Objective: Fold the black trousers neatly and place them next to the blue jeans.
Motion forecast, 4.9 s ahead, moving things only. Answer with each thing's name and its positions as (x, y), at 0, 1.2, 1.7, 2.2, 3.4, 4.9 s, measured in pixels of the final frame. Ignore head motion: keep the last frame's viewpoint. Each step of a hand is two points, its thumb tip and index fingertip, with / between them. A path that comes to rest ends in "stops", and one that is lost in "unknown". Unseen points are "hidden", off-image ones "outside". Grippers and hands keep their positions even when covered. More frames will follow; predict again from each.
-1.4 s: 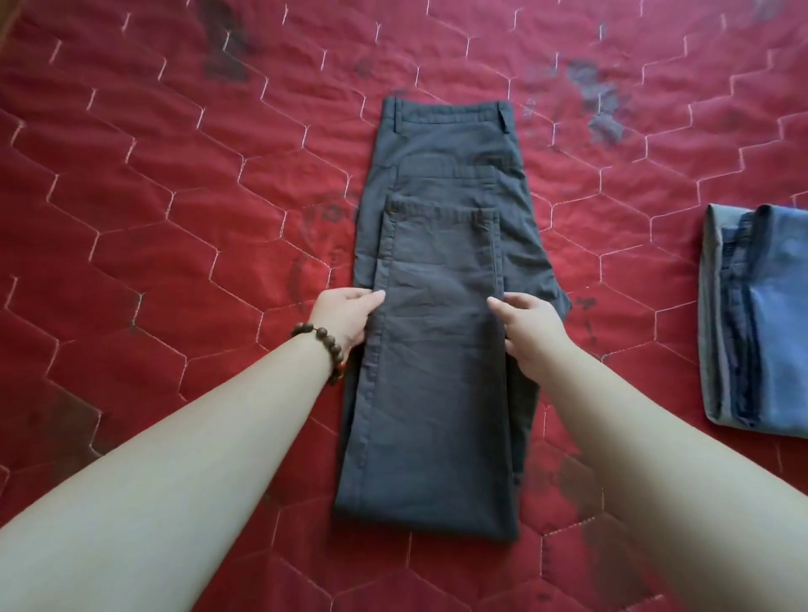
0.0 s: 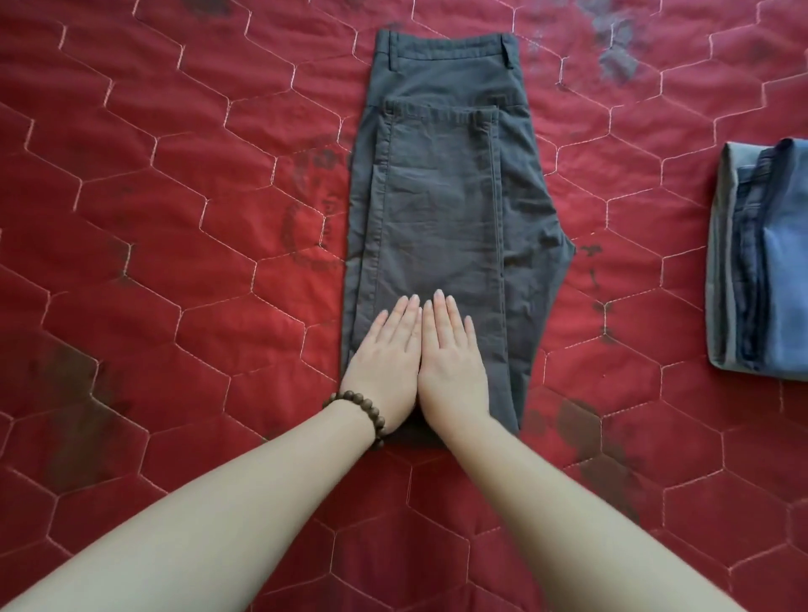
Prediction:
dark gray-black trousers: (448, 233) (448, 233) (448, 233) (448, 233) (448, 233) (449, 212)
left hand: (417, 348)/(419, 300) (438, 260)/(408, 215) (437, 263)/(409, 207) (436, 261)/(409, 206) (419, 360)/(413, 313) (399, 207)/(391, 229)
right hand: (426, 339)/(432, 298) (419, 198)/(400, 169) (424, 110)/(410, 77) (519, 154)/(520, 120) (422, 383)/(435, 334) (502, 221)/(501, 242)

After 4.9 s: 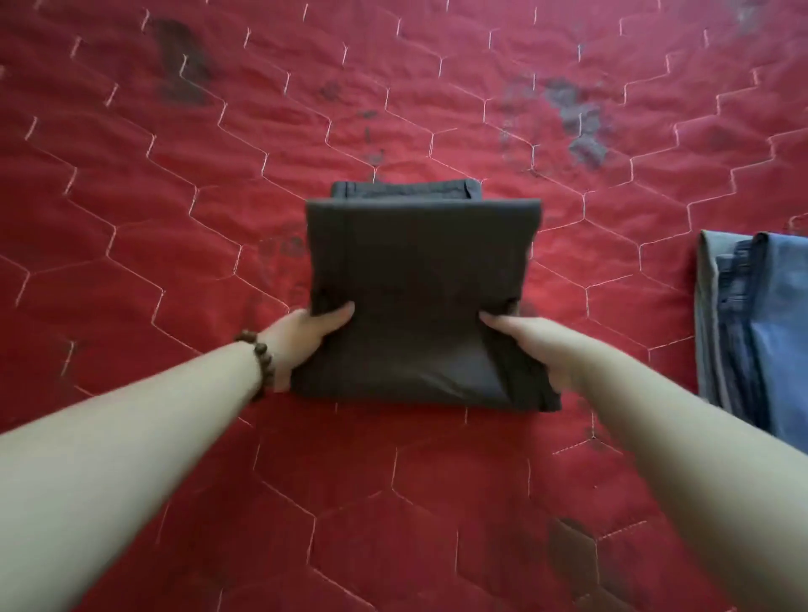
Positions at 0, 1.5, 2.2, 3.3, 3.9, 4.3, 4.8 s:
dark gray-black trousers: (423, 303) (414, 280) (414, 280) (414, 280) (414, 280) (414, 280) (416, 342)
left hand: (365, 306)/(361, 322) (407, 344)/(399, 290) (404, 345)/(395, 292) (404, 348)/(397, 289) (406, 350)/(398, 292) (352, 286)/(336, 233) (374, 349)/(364, 294)
right hand: (476, 320)/(478, 339) (437, 348)/(443, 299) (359, 230)/(345, 204) (494, 269)/(502, 238) (471, 342)/(486, 303) (459, 284)/(486, 230) (451, 351)/(471, 291)

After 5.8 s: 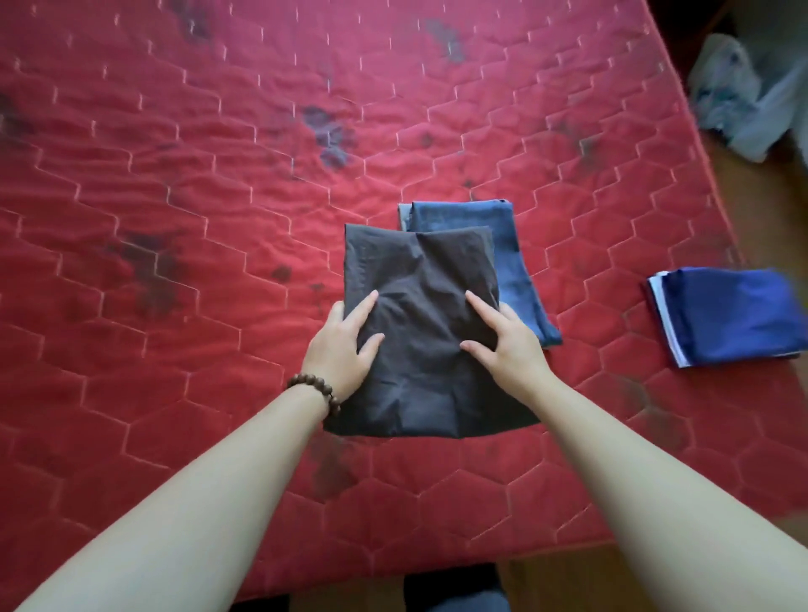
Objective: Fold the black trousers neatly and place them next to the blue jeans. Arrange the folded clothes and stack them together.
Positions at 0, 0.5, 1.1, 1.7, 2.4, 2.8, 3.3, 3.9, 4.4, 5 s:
dark gray-black trousers: (424, 331) (480, 276) (471, 279) (469, 281) (475, 292) (470, 328) (461, 337) (493, 345) (419, 348) (419, 348)
stack of folded blue jeans: (502, 252) (502, 252) (502, 252) (502, 252) (522, 258) (535, 261) (549, 285) (607, 297) (668, 312) (668, 312)
stack of folded shirts with royal blue top: (732, 315) (732, 315) (732, 315) (732, 315) (732, 315) (732, 315) (732, 315) (732, 315) (732, 315) (709, 320)
left hand: (381, 332)/(375, 287) (448, 280)/(437, 240) (458, 260)/(453, 226) (455, 255)/(450, 223) (424, 354)/(451, 306) (407, 312)/(441, 291) (450, 329)/(421, 287) (513, 339)/(480, 295) (717, 327)/(688, 283) (706, 319)/(677, 284)
right hand: (462, 343)/(469, 290) (512, 285)/(516, 242) (484, 263)/(486, 232) (480, 255)/(481, 225) (469, 234)/(465, 211) (523, 288)/(546, 291) (522, 317)/(545, 300) (580, 332)/(597, 317) (750, 311)/(766, 288) (749, 316)/(773, 289)

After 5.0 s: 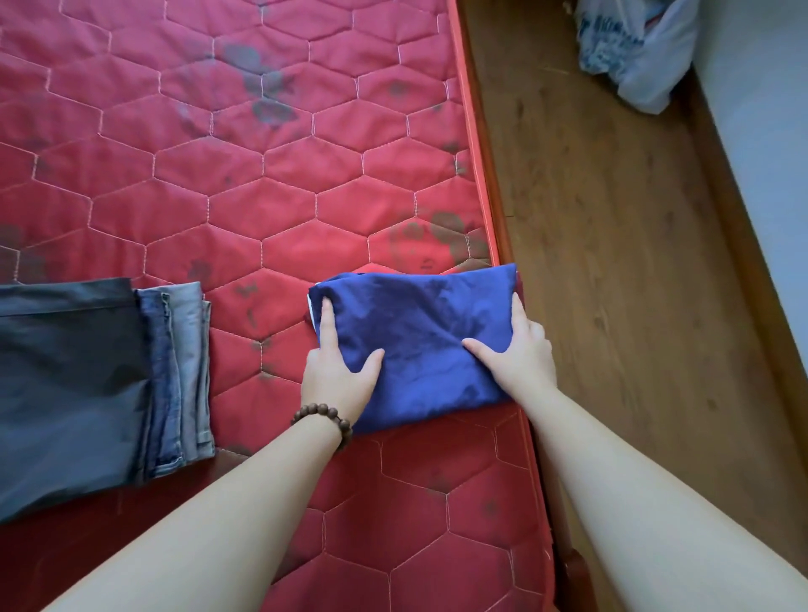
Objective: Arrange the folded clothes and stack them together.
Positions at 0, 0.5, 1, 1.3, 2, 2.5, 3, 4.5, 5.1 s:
dark gray-black trousers: (61, 391) (61, 391) (61, 391) (61, 391) (61, 391) (61, 391) (61, 391) (29, 576) outside
stack of folded shirts with royal blue top: (419, 343) (423, 359) (331, 354) (95, 381) outside (39, 398) (39, 398) outside hidden
left hand: (376, 349)/(325, 297) (359, 365)/(350, 305) (209, 363)/(191, 298) outside outside outside outside outside unknown
right hand: (466, 338)/(516, 292) (487, 347)/(506, 294) (400, 338)/(410, 285) (145, 351)/(149, 287) (29, 370)/(56, 313) (24, 394)/(47, 328) (64, 366)/(69, 315) outside unknown

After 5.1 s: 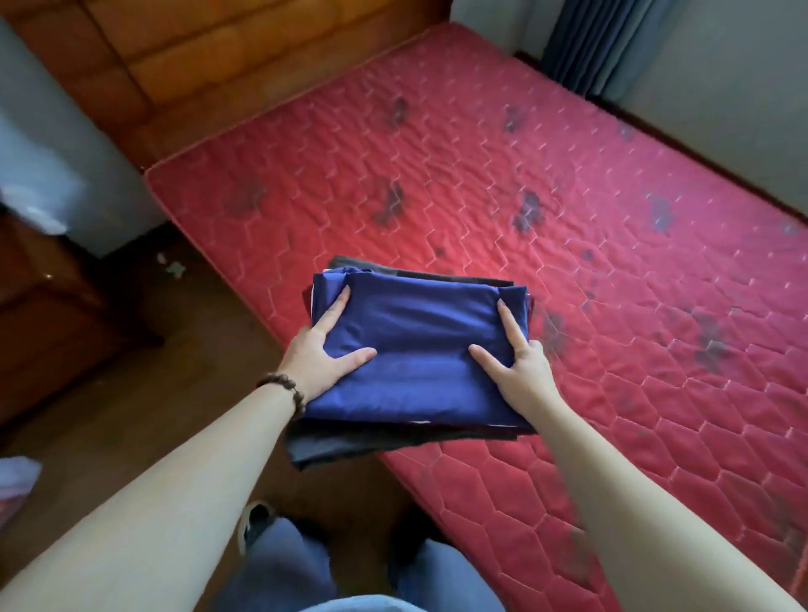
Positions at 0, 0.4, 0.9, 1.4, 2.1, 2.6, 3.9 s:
dark gray-black trousers: (372, 438) (141, 429) (17, 352) (28, 248) (103, 186) (208, 239) (222, 263)
stack of folded shirts with royal blue top: (419, 350) (215, 336) (122, 282) (129, 205) (190, 171) (271, 231) (275, 255)
left hand: (373, 347)/(346, 283) (156, 332)/(125, 265) (64, 264)/(46, 198) (79, 182)/(76, 124) (163, 151)/(180, 108) (248, 214)/(263, 182) (267, 246)/(285, 220)
right hand: (468, 344)/(498, 297) (255, 326)/(284, 276) (156, 278)/(192, 235) (157, 206)/(198, 177) (206, 179)/(243, 162) (285, 241)/(316, 231) (285, 261)/(310, 251)

